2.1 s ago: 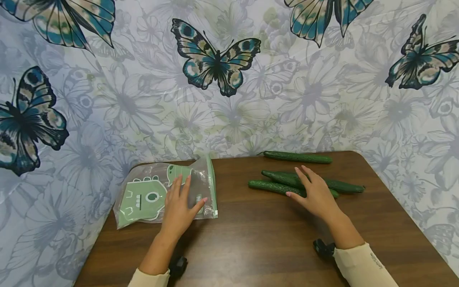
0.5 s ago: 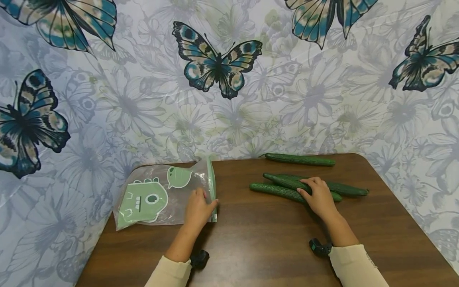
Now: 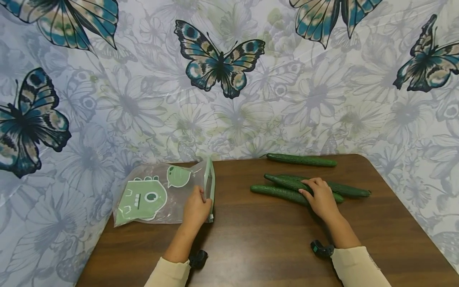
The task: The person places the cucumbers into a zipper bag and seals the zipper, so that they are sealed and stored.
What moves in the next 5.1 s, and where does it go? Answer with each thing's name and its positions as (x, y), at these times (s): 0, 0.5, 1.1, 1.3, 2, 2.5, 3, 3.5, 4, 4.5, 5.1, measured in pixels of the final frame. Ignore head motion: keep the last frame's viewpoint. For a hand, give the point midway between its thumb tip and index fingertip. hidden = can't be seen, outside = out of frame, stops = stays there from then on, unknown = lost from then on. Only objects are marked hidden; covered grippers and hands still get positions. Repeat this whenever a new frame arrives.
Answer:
clear zipper bag with green cartoon print: (166, 193) (169, 195) (173, 197) (174, 199) (179, 201) stops
green cucumber: (299, 185) (299, 183) (295, 185) (292, 188) (274, 199) (261, 204) (248, 207) (243, 208) (244, 208) stops
left hand: (199, 197) (199, 195) (204, 198) (206, 199) (212, 203) (214, 205) stops
right hand: (295, 186) (295, 184) (288, 187) (284, 190) (265, 199) (251, 203) (238, 206) (235, 206) (250, 207) (262, 207) (265, 207)

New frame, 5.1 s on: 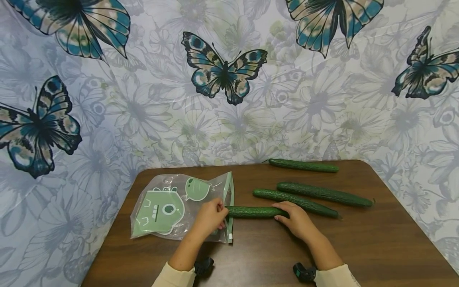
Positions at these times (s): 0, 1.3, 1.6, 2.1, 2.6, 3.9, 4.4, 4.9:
clear zipper bag with green cartoon print: (183, 206) (184, 207) (186, 207) (187, 207) (188, 207) stops
green cucumber: (250, 212) (235, 204) (231, 203) (227, 205) (223, 207) (206, 208) (202, 208) (200, 208)
left hand: (218, 210) (220, 211) (222, 212) (224, 212) stops
right hand: (267, 211) (249, 204) (242, 202) (237, 202) (245, 205) (229, 200) stops

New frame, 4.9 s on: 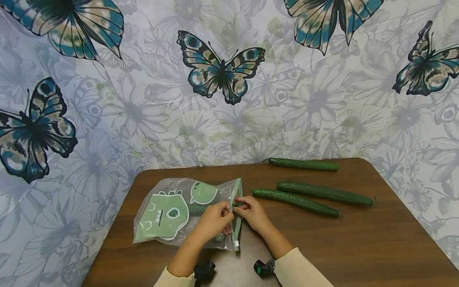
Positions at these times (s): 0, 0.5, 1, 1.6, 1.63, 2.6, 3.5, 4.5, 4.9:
slender green cucumber: (298, 201) (298, 201) (298, 201) (298, 201) (298, 201) (297, 202) (297, 201) (291, 201) (283, 200)
right hand: (228, 203) (239, 202) (260, 197) (289, 197) (290, 197) (310, 206) (309, 206) (304, 207) (298, 206)

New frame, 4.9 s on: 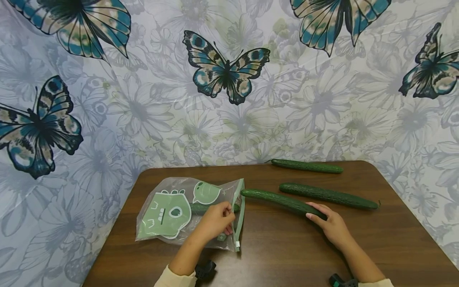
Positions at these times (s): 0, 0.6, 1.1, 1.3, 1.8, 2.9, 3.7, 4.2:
slender green cucumber: (285, 202) (274, 201) (258, 200) (251, 199) (249, 201) (239, 198) (227, 198) (226, 198)
right hand: (300, 208) (287, 206) (273, 203) (267, 202) (265, 202) (256, 199) (243, 199) (248, 199)

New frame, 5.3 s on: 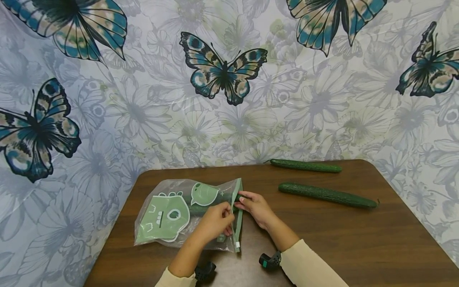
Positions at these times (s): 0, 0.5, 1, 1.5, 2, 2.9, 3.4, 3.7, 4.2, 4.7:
right hand: (234, 196) (232, 196) (230, 199) (232, 196) (242, 194) (279, 189) (306, 189) (321, 189) (339, 190) (345, 192)

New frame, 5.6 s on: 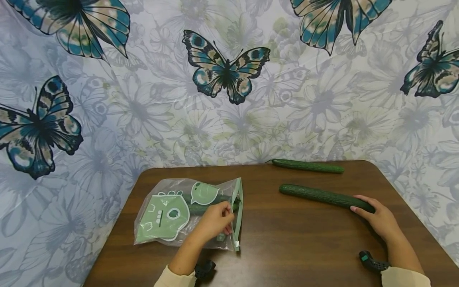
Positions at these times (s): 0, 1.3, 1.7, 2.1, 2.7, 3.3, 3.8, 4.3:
thick dark green cucumber: (328, 197) (311, 195) (300, 198) (289, 204) (277, 209) (268, 212) (258, 214) (248, 214)
right hand: (347, 201) (329, 198) (319, 199) (309, 201) (297, 205) (289, 208) (280, 210) (270, 211)

